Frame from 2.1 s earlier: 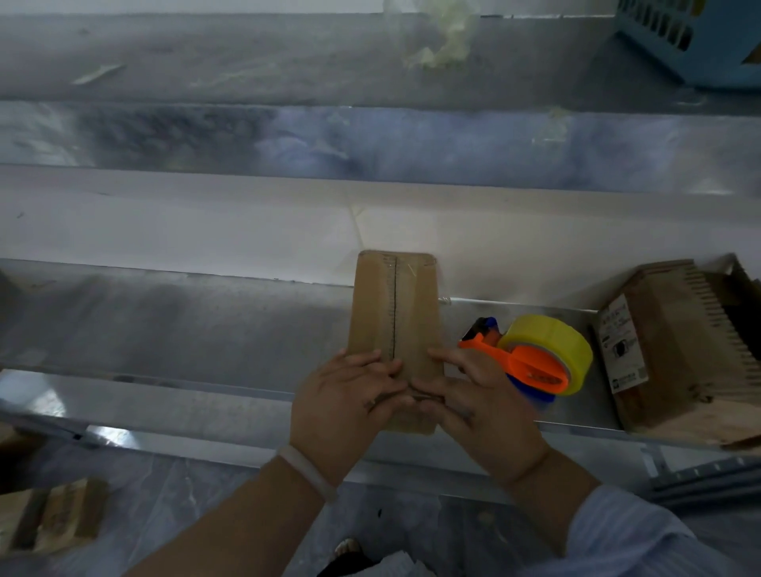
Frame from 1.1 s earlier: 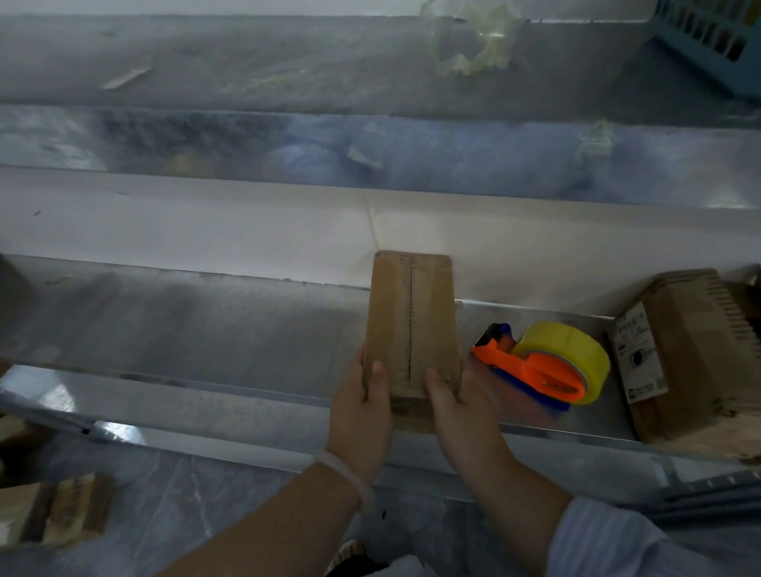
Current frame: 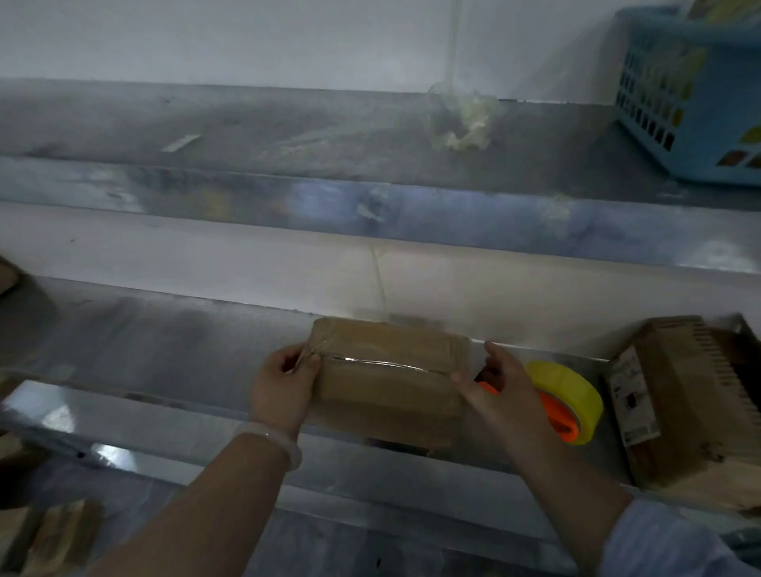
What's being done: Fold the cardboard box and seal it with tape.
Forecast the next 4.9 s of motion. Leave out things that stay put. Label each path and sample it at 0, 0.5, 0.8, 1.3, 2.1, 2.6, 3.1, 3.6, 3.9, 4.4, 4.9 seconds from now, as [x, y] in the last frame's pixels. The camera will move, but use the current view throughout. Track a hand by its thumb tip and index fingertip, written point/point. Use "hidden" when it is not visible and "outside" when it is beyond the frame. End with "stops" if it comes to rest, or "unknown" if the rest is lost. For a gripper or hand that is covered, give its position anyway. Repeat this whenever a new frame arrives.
long brown cardboard box: [388, 381] [387, 379] [398, 394] [416, 386] stops
orange and blue tape dispenser: [556, 404] [556, 404] [556, 404] [535, 401] [598, 418] [609, 414] [558, 462] [533, 467] [583, 486] [552, 486] [539, 477]
left hand: [316, 354]/[312, 346] [322, 386]/[313, 352] [396, 449]/[349, 383] [461, 383]/[471, 364] [577, 408]/[590, 416] [513, 408]/[536, 406] [463, 382]/[476, 393] [424, 390]/[436, 406] [327, 390]/[334, 405] [330, 410]/[338, 422] [370, 400]/[373, 373]
right hand: [451, 373]/[479, 340] [447, 363]/[460, 327] [414, 413]/[439, 362] [554, 383]/[564, 362] [657, 431]/[604, 414] [669, 402]/[608, 378] [570, 473]/[565, 402] [558, 486]/[536, 414] [624, 511]/[575, 421] [570, 484]/[542, 443] [548, 476]/[523, 450]

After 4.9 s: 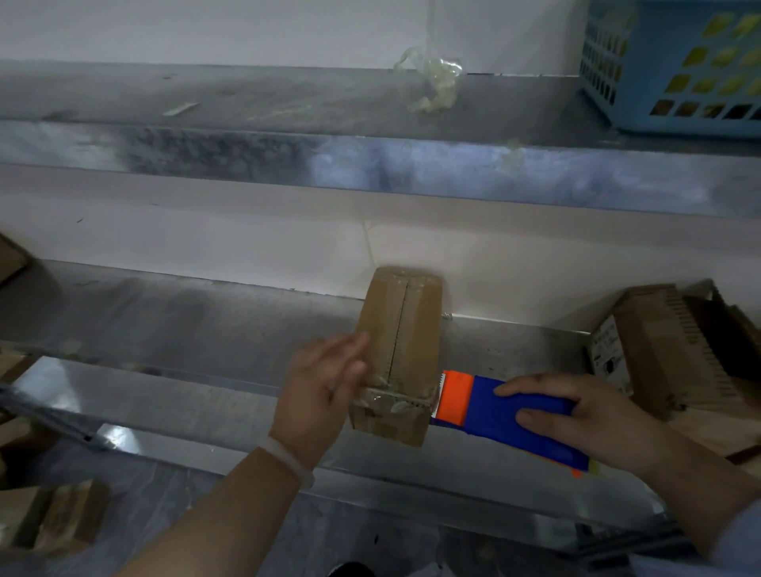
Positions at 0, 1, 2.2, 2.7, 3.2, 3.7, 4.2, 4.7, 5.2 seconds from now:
long brown cardboard box: [400, 355] [402, 341] [400, 336] [394, 337] [391, 342] [387, 343] [395, 345] [396, 343] [376, 373]
orange and blue tape dispenser: [511, 419] [516, 449] [518, 362] [499, 360] stops
left hand: [359, 355]/[363, 334] [413, 400]/[420, 385] [417, 399]/[422, 384] [416, 402]/[418, 381] [382, 398]/[390, 373] [368, 363]/[347, 317] [367, 351]/[379, 344] [371, 351]/[377, 339] [333, 341]/[333, 310]
right hand: [519, 416]/[496, 394] [498, 440]/[483, 403] [476, 373]/[470, 356] [441, 381]/[447, 358] [413, 397]/[414, 374] [412, 376]/[438, 341] [423, 365]/[410, 356] [421, 363]/[412, 357] [442, 382]/[429, 375]

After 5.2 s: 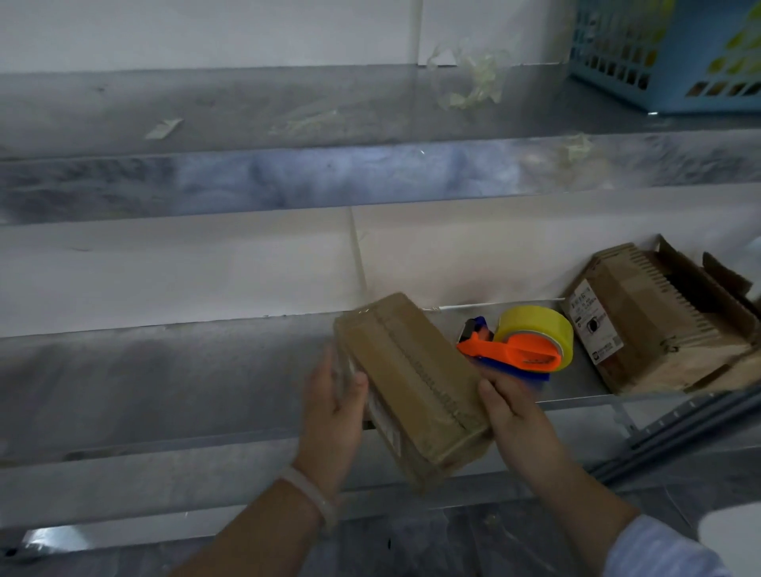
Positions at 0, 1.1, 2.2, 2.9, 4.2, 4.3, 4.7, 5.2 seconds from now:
long brown cardboard box: [413, 387] [358, 370] [366, 372] [144, 423] outside outside outside outside
left hand: [362, 365]/[353, 332] [331, 359]/[315, 313] [311, 357]/[293, 330] [67, 468]/[39, 463] outside outside outside outside
right hand: [477, 379]/[463, 375] [375, 356]/[392, 305] [424, 343]/[438, 304] [234, 406]/[216, 335] outside outside outside outside

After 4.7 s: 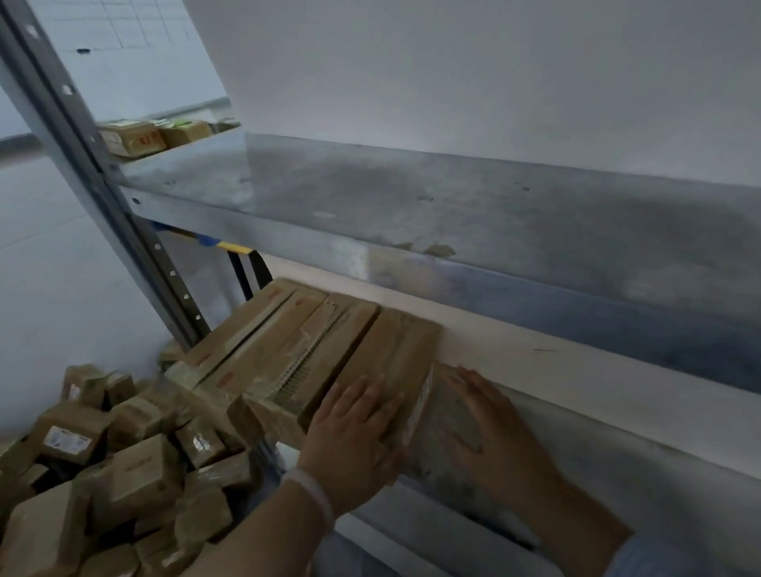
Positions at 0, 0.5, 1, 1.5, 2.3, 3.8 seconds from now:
long brown cardboard box: [386, 369] [372, 381] [382, 416] hidden hidden hidden
left hand: [406, 442]/[399, 391] [390, 443]/[389, 388] outside/[717, 516] unknown
right hand: [437, 426]/[444, 370] [452, 475]/[467, 413] outside unknown

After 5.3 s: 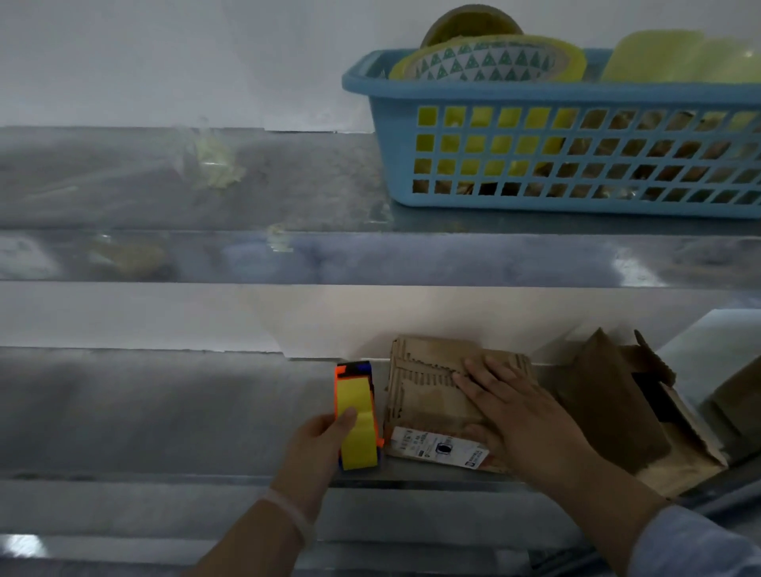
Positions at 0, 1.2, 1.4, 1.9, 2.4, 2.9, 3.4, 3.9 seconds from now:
orange and blue tape dispenser: [358, 416] [490, 371] [508, 376] [477, 368] [456, 346] [440, 356] [435, 360] [446, 365]
worn cardboard box with white label: [452, 404] [417, 412] [416, 409] [400, 404] [385, 405] [394, 422] stops
left hand: [353, 408]/[359, 422] [430, 378]/[437, 383] [414, 370]/[407, 325] [391, 396]/[392, 357] [367, 397]/[376, 361] [340, 318]/[352, 316] [373, 331]/[383, 344] [367, 347]/[373, 349]
right hand: [466, 421]/[459, 379] [541, 355]/[490, 343] [553, 347]/[522, 323] [499, 316]/[467, 306] [478, 294]/[451, 284] [448, 337]/[429, 303] [433, 346]/[409, 313] [441, 348]/[412, 317]

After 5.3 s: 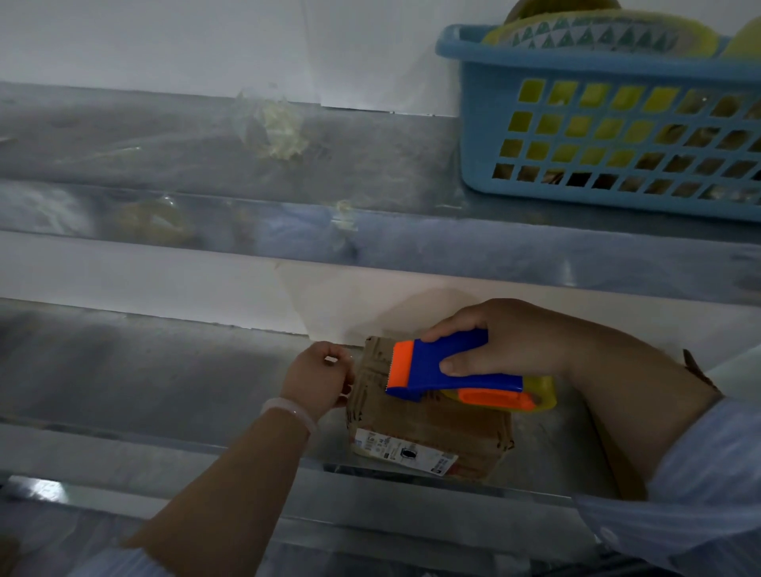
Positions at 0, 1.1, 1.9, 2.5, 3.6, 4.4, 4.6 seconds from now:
orange and blue tape dispenser: [470, 374] [475, 370] [541, 404] [506, 399] [506, 399] [564, 427] [533, 432]
worn cardboard box with white label: [428, 416] [433, 411] [407, 410] [387, 412] [388, 409] [398, 413] [394, 411]
left hand: [343, 361]/[349, 361] [368, 352]/[366, 338] [332, 356]/[336, 341] [388, 424]/[383, 351] [389, 416]/[402, 366] [384, 409]/[400, 371] [379, 403]/[393, 367]
right hand: [436, 363]/[418, 335] [444, 363]/[421, 336] [531, 399]/[499, 361] [501, 393]/[471, 357] [499, 388]/[468, 358] [557, 417]/[529, 387] [519, 426]/[499, 396]

